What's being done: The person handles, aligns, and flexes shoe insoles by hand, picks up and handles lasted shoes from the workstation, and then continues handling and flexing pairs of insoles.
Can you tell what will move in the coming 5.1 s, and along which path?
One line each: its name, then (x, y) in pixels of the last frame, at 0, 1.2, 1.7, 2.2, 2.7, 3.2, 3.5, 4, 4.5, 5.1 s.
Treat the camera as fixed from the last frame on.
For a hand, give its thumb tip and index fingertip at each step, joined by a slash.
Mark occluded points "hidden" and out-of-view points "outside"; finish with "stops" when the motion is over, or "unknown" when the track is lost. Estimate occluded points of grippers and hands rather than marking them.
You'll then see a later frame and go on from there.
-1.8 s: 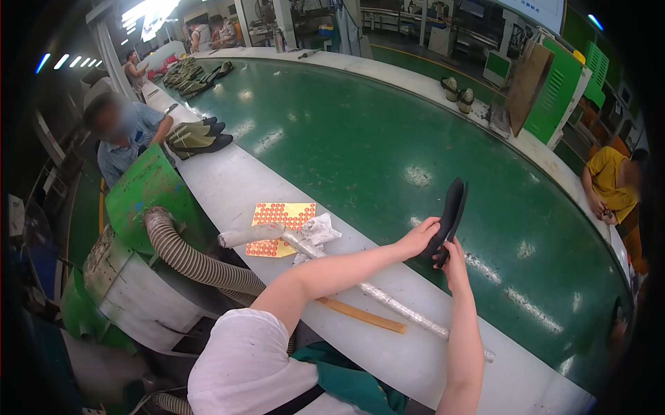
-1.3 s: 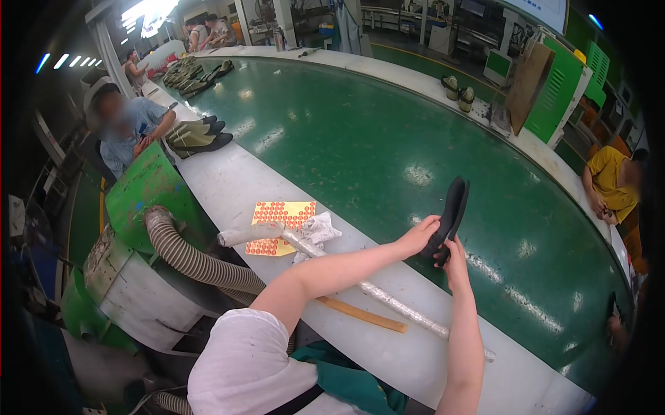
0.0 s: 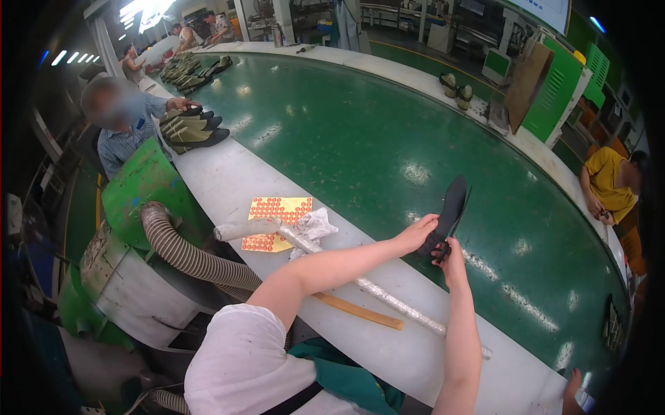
black insole: (446, 217) (447, 212) (448, 210) (447, 211) (453, 217) (501, 279) (516, 353) (509, 338) stops
black insole: (456, 217) (451, 214) (451, 213) (450, 214) (455, 220) (500, 283) (515, 355) (511, 339) stops
black shoe on green last: (197, 139) (197, 139) (197, 139) (197, 139) (197, 139) (197, 139) (197, 139) (197, 139) (197, 139) (221, 153)
black shoe on green last: (193, 127) (193, 127) (193, 127) (193, 127) (193, 127) (193, 127) (193, 127) (193, 127) (193, 127) (217, 128)
right hand: (449, 238)/(443, 236) (435, 240)/(449, 227) (436, 240)/(449, 227) (434, 241)/(448, 227) (445, 240)/(457, 226) (504, 289)/(515, 274) (520, 364)/(525, 346) (449, 298)/(450, 281) (451, 296)/(448, 290) (451, 282)/(445, 285)

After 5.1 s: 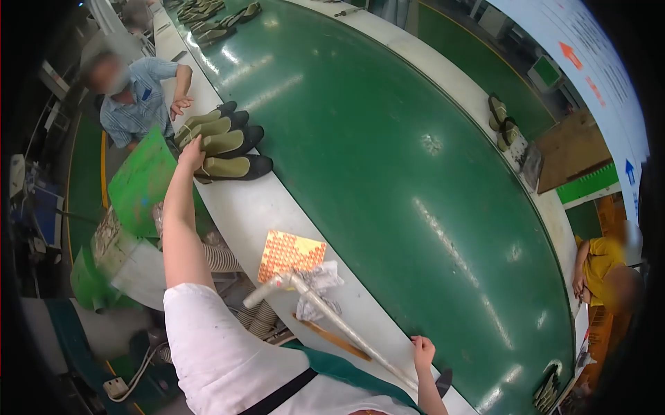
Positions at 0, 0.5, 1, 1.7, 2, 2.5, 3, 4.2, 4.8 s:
black shoe on green last: (234, 167) (251, 185) (383, 191) (471, 114) (463, 86) stops
black shoe on green last: (230, 142) (232, 163) (357, 179) (391, 171) (400, 170) (434, 174) (471, 104) stops
black shoe on green last: (218, 128) (218, 128) (218, 128) (218, 128) (218, 128) (218, 128) (218, 128) (219, 142) (231, 147)
black shoe on green last: (208, 118) (208, 118) (208, 118) (208, 118) (208, 118) (208, 118) (208, 118) (207, 126) (215, 138)
left hand: (202, 152)/(200, 133) (226, 181)/(214, 181) (349, 193)/(337, 191) (379, 179)/(376, 180) (389, 178)/(386, 173) (383, 186)/(387, 175) (383, 194)/(388, 180) (198, 140)/(197, 127) (208, 149)/(208, 141)
right hand: (418, 337)/(413, 336) (304, 272)/(317, 250) (367, 219)/(394, 211) (480, 116)/(486, 118) (439, 145)/(450, 144) (446, 181)/(442, 181) (455, 140)/(463, 141) (377, 273)/(376, 260) (378, 271)/(378, 256)

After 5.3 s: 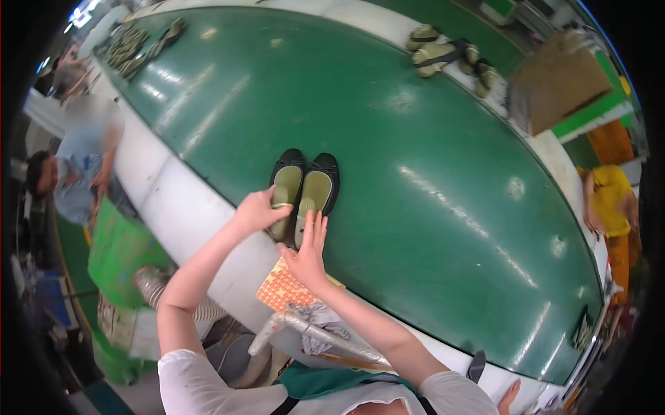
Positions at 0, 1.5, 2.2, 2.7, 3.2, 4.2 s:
black shoe on green last: (316, 195) (433, 57) (422, 35) stops
black shoe on green last: (285, 192) (337, 171) (354, 173) (378, 86) (355, 0) (355, 0)
left hand: (288, 209)/(275, 186) (348, 197)/(329, 161) (354, 183)/(339, 158) (262, 230)/(264, 213) (260, 228)/(262, 217) (388, 312)/(386, 309)
right hand: (281, 246)/(313, 213) (416, 72)/(436, 54) (343, 211)/(368, 177) (369, 70)/(362, 73) (338, 75)/(351, 69) (376, 328)/(378, 313)

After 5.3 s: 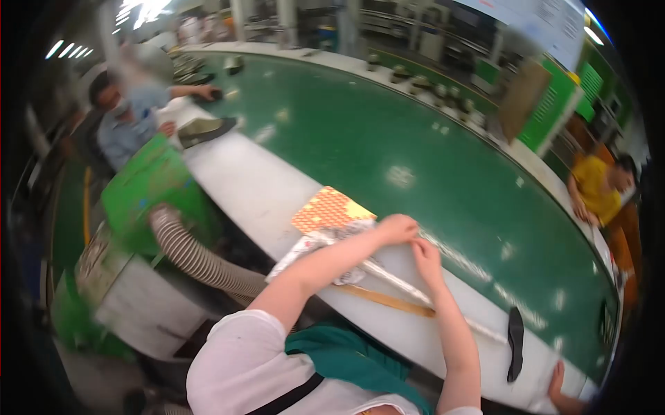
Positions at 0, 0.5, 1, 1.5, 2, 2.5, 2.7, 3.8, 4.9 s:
left hand: (415, 231)/(411, 232) (417, 236)/(415, 234) (418, 237)/(421, 233) (414, 235)/(416, 231) (425, 243)/(425, 240) (423, 244)/(424, 240) (423, 244)/(424, 240) (419, 241)/(415, 240) (419, 238)/(417, 238)
right hand: (415, 244)/(410, 242) (425, 239)/(423, 233) (424, 239)/(422, 231) (420, 240)/(418, 233) (438, 243)/(433, 238) (433, 245)/(429, 239) (433, 244)/(428, 239) (430, 240)/(425, 234) (430, 238)/(426, 234)

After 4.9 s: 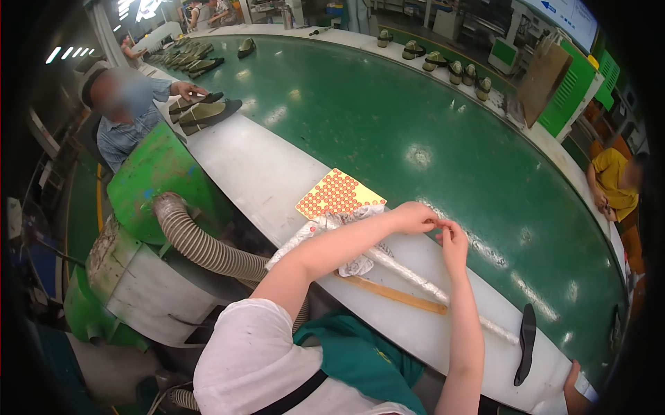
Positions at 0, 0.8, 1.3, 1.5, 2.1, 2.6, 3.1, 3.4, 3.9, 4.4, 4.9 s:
black insole: (526, 343) (526, 343) (526, 343) (526, 343) (526, 343) (526, 345) (527, 346) (542, 327) (506, 279) (450, 189) (447, 190)
black insole: (527, 345) (527, 345) (527, 345) (527, 345) (527, 345) (526, 351) (528, 352) (542, 338) (509, 291) (463, 191) (485, 194)
left hand: (432, 226)/(430, 226) (431, 227)/(430, 226) (433, 228)/(433, 226) (436, 223)/(442, 218) (442, 241)/(448, 237) (531, 314)/(533, 299) (536, 310)/(538, 305) (547, 298)/(549, 294) (484, 202)/(488, 212) (461, 201)/(459, 208) (454, 191)/(456, 188)
right hand: (445, 227)/(440, 222) (444, 228)/(439, 222) (449, 227)/(449, 216) (502, 239)/(515, 221) unknown

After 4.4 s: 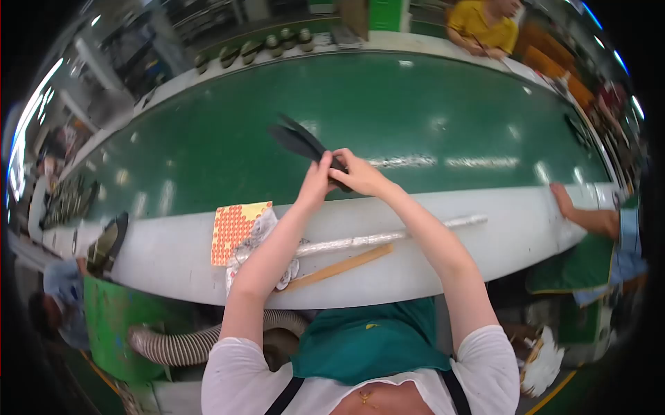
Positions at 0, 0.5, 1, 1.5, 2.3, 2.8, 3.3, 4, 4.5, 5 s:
black insole: (315, 145) (340, 130) (338, 139) (343, 140) (339, 150) (332, 154) (329, 154) (338, 151) (346, 135) (342, 138)
left hand: (326, 153)/(333, 158) (314, 150)/(317, 144) (333, 156)/(333, 157) (323, 148)/(330, 154) (327, 152)/(328, 155) (325, 154)/(329, 154) (325, 155)/(330, 154) (326, 155)/(328, 159) (331, 152)/(335, 149) (335, 157)/(336, 158)
right hand: (332, 171)/(338, 156) (351, 153)/(345, 153) (344, 158)/(341, 156) (348, 152)/(343, 150) (344, 157)/(340, 158) (344, 159)/(340, 160) (340, 162)/(337, 156) (345, 156)/(347, 146) (352, 148)/(347, 140) (350, 152)/(346, 144)

